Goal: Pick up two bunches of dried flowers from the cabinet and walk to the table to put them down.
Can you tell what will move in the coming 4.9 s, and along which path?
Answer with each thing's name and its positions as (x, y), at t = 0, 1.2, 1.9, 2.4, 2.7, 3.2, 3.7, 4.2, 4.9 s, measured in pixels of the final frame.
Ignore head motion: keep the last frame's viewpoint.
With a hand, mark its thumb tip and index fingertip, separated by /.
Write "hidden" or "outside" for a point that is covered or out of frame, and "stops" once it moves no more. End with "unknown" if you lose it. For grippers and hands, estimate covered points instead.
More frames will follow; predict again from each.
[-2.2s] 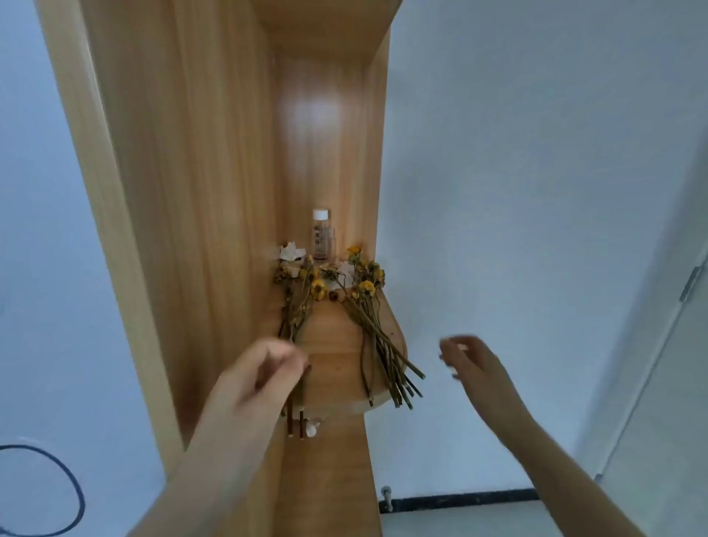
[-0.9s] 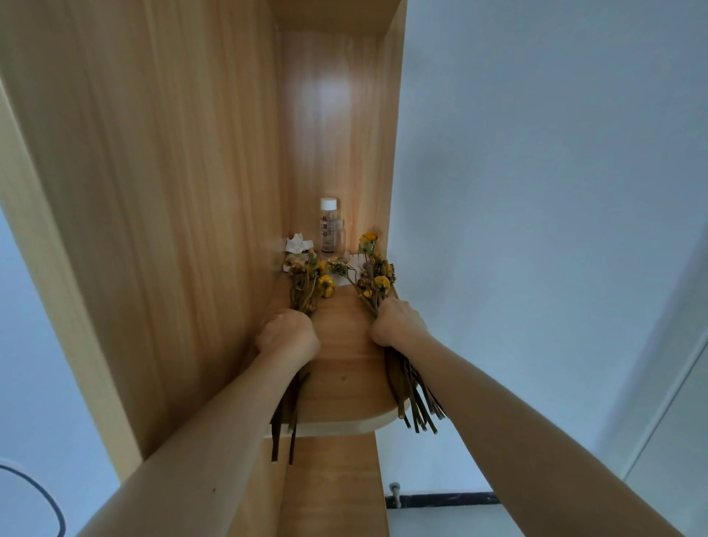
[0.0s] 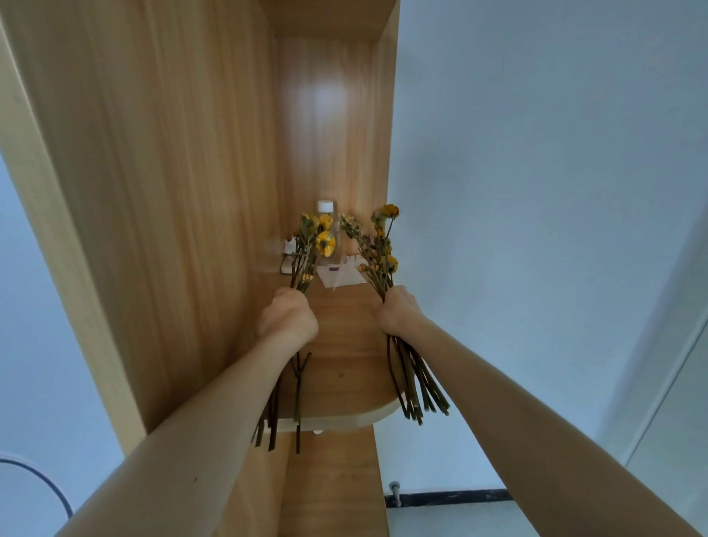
thin bunch of dried yellow roses: (298, 290) outside outside outside outside outside hidden hidden hidden
thick bunch of mixed dried flowers: (388, 299) outside outside outside hidden hidden hidden hidden hidden
left hand: (288, 323)/(278, 303) outside outside outside outside outside unknown
right hand: (381, 306)/(383, 307) outside outside outside unknown

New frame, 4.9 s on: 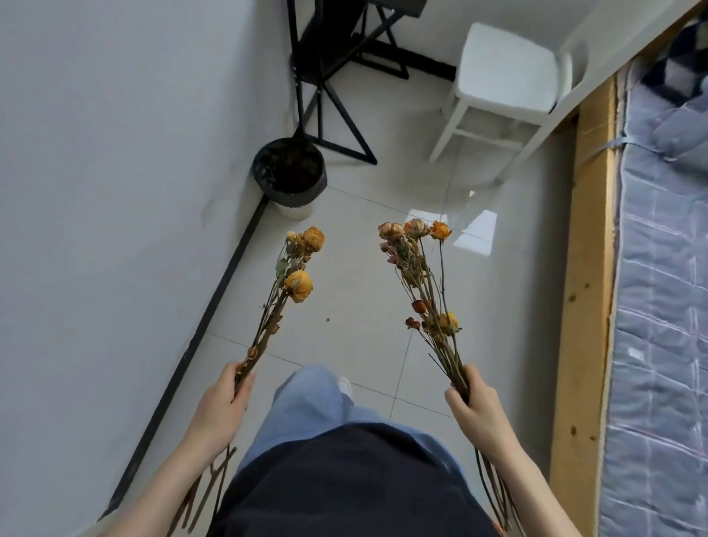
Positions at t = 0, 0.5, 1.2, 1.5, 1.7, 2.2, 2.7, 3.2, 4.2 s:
thin bunch of dried yellow roses: (260, 341) (308, 187) (370, 70) (408, 15) outside outside outside outside outside
thick bunch of mixed dried flowers: (445, 349) (459, 230) (484, 106) (512, 60) (520, 40) outside outside outside outside
left hand: (252, 373)/(255, 383) (298, 207)/(299, 214) (361, 85)/(360, 87) (401, 28)/(399, 35) outside/(412, 6) outside outside outside outside
right hand: (444, 389)/(448, 390) (451, 260)/(452, 257) (482, 127)/(484, 124) (513, 76)/(516, 78) (518, 57)/(522, 57) (513, 3)/(516, 3) outside outside outside

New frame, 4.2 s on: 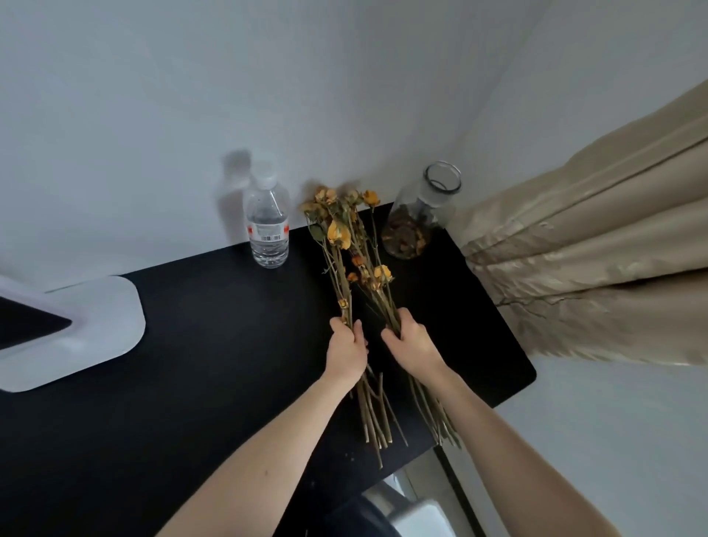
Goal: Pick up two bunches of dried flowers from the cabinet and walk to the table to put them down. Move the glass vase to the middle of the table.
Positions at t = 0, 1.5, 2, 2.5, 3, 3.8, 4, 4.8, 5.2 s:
clear glass vase: (418, 214) (418, 214) (415, 207) (423, 194) (323, 294) (255, 388) (256, 386) stops
left hand: (357, 321)/(355, 323) (431, 241)/(386, 207) (436, 233)/(391, 186) (448, 221)/(402, 169) (375, 348)/(294, 271) (292, 413)/(222, 381) (291, 408)/(222, 369) (286, 393)/(223, 354) (293, 406)/(217, 354)
right hand: (382, 328)/(387, 314) (450, 213)/(458, 204) (416, 194)/(430, 171) (429, 174)/(443, 151) (306, 297)/(324, 245) (225, 415)/(232, 364) (227, 409)/(237, 366) (231, 400)/(237, 358) (234, 400)/(240, 347)

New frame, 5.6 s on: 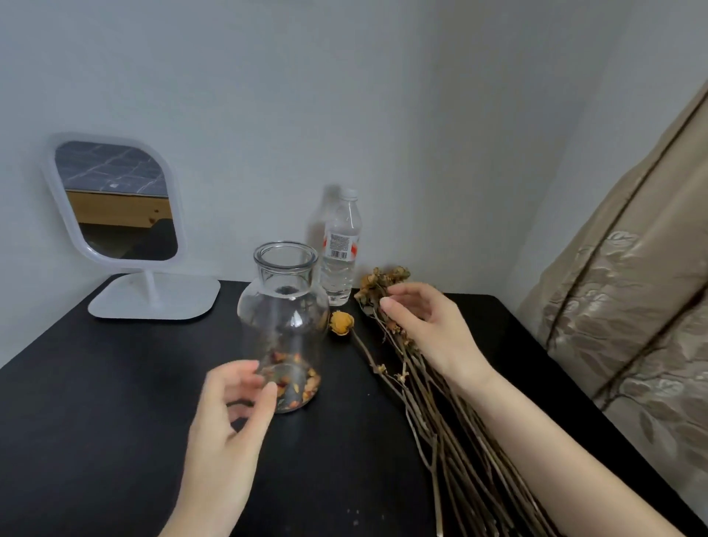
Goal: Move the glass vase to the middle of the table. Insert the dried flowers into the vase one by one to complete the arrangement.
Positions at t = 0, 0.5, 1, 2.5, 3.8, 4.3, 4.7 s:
short dried yellow rose: (378, 371) (378, 371) (390, 381) (398, 288) (266, 138) (277, 239) (265, 254)
dried stem with several buds and leaves: hidden hidden (437, 362) (457, 278) (320, 137) (303, 221) (292, 229)
left hand: (279, 389)/(271, 368) (384, 364)/(379, 374) (390, 373)/(380, 390) (401, 265)/(402, 281) (266, 130)/(268, 148) (285, 223)/(282, 225) (284, 228)/(281, 228)
right hand: (380, 301)/(384, 288) (464, 346)/(460, 347) (432, 356)/(439, 350) (458, 267)/(448, 280) (319, 143)/(312, 154) (293, 233)/(298, 237) (281, 236)/(294, 241)

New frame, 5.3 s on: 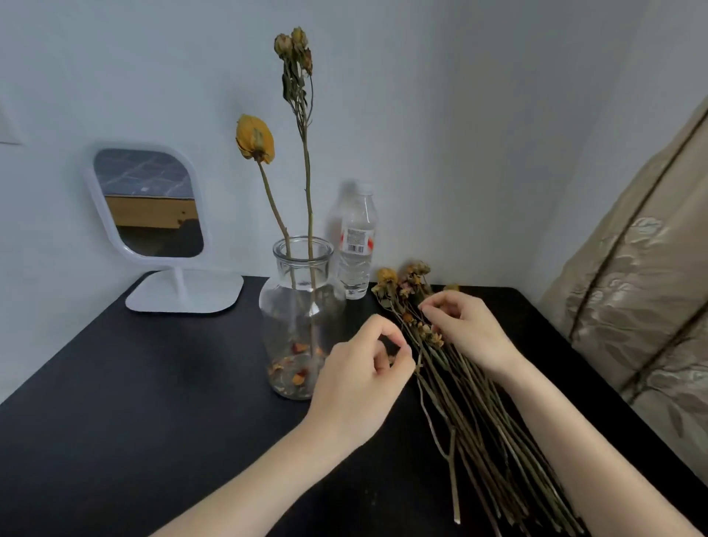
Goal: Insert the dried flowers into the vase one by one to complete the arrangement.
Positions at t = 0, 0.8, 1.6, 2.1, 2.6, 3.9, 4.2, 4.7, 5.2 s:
long dried yellow rose: (426, 360) (429, 361) (433, 350) (412, 362) (405, 356) outside (251, 49) (286, 182) (303, 226)
dried pale greenish rose: hidden (456, 356) (478, 342) (477, 344) (477, 339) (395, 31) (361, 67) (330, 173) (318, 217)
left hand: (411, 349)/(410, 352) (426, 354)/(415, 366) (432, 326)/(429, 340) (405, 344)/(406, 346) (403, 332)/(403, 341) outside/(245, 5) (244, 51)/(261, 65) (288, 183)/(292, 192) (304, 230)/(292, 252)
right hand: (421, 304)/(415, 307) (446, 349)/(455, 354) (465, 324)/(466, 331) (463, 321)/(463, 328) (466, 317)/(464, 325) (394, 30)/(381, 36) (361, 64)/(348, 77) (327, 169)/(321, 183) (313, 214)/(317, 229)

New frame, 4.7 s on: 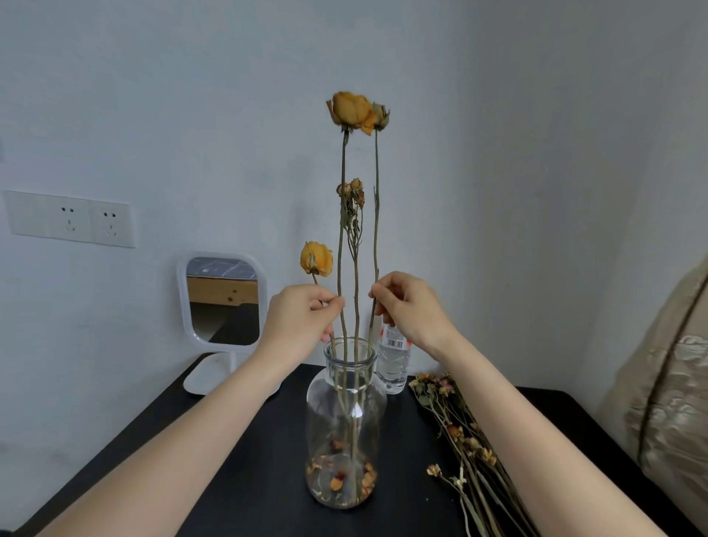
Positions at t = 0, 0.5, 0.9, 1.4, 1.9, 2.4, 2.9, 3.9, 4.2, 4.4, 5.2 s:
long dried yellow rose: (340, 293) (350, 330) (352, 332) (353, 322) stops
dried pale greenish rose: (376, 286) (364, 321) stops
short forked dried sprig: (464, 509) (464, 509) (464, 509) (464, 509) (464, 509) outside outside (484, 536) outside outside outside
dried stem with small blossoms: hidden hidden hidden hidden hidden (492, 516) (495, 508) (512, 487) (511, 492) (510, 492) (508, 477)
left hand: (341, 295)/(344, 302) (352, 334)/(339, 353) (359, 334)/(346, 351) (457, 440)/(439, 468) (477, 507)/(455, 529) (466, 518)/outside (469, 510)/(456, 519) (458, 480)/(446, 505) (471, 499)/(453, 497) (470, 489)/(464, 499) (480, 506)/(468, 535)
right hand: (374, 283)/(369, 295) (360, 319)/(363, 332) (358, 317)/(364, 319) (407, 351)/(407, 355) (514, 477)/(513, 474) (474, 491)/(491, 501) (481, 491)/(492, 506) (494, 460)/(505, 481) (490, 467)/(503, 489) (491, 467)/(504, 491) (490, 451)/(498, 462)

